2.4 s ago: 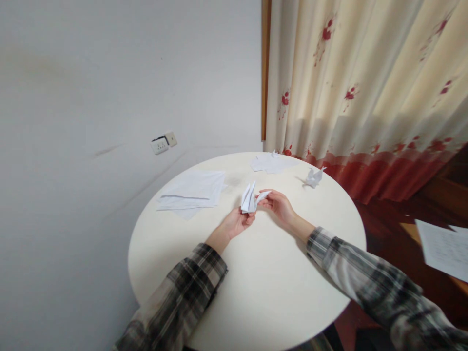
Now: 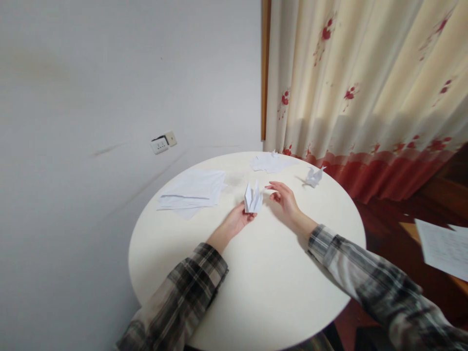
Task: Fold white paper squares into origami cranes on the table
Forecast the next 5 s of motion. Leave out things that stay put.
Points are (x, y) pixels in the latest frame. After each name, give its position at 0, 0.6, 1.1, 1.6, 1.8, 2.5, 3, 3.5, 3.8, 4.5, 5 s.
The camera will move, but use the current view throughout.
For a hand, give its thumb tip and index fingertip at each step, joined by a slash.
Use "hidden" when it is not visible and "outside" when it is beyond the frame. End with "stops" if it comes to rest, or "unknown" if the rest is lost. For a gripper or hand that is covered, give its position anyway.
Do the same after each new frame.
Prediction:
white origami paper crane: hidden (260, 197) (262, 204) (263, 204) (260, 201) (255, 202) (257, 203) (259, 200) (258, 204) (257, 205) (258, 208)
right hand: (275, 186)/(270, 184) (270, 190)/(270, 192) (267, 193)/(270, 192) (269, 190)/(268, 190) (268, 193)/(266, 189) (265, 199)/(263, 202) (268, 199)/(259, 197) (264, 201)/(260, 202) (267, 201)/(260, 201) (263, 199)/(270, 207) (265, 208)/(274, 205)

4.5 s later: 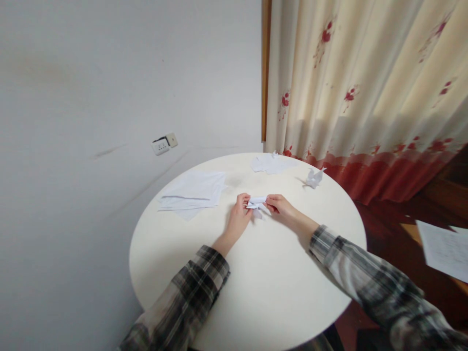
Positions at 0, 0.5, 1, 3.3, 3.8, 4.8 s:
left hand: (251, 209)/(251, 198) (250, 212)/(260, 201) (253, 210)/(259, 202) (248, 208)/(254, 194) (247, 207)/(253, 195) (249, 206)/(250, 206)
right hand: (264, 201)/(270, 208) (266, 209)/(275, 207) (266, 204)/(275, 205) (260, 210)/(259, 208) (260, 212)/(258, 207) (259, 213)/(258, 214)

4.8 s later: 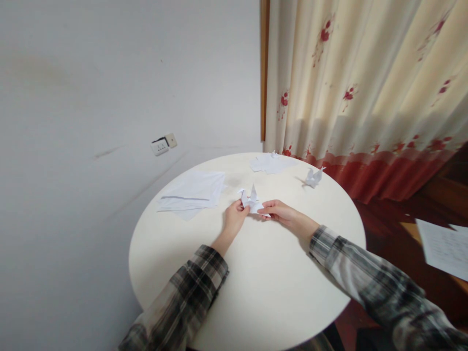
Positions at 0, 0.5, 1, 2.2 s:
left hand: (249, 207)/(250, 206) (252, 208)/(253, 206) (255, 208)/(259, 208) (256, 205)/(259, 201)
right hand: (258, 213)/(258, 214) (257, 211)/(259, 212) (261, 203)/(261, 204) (266, 202)/(263, 206)

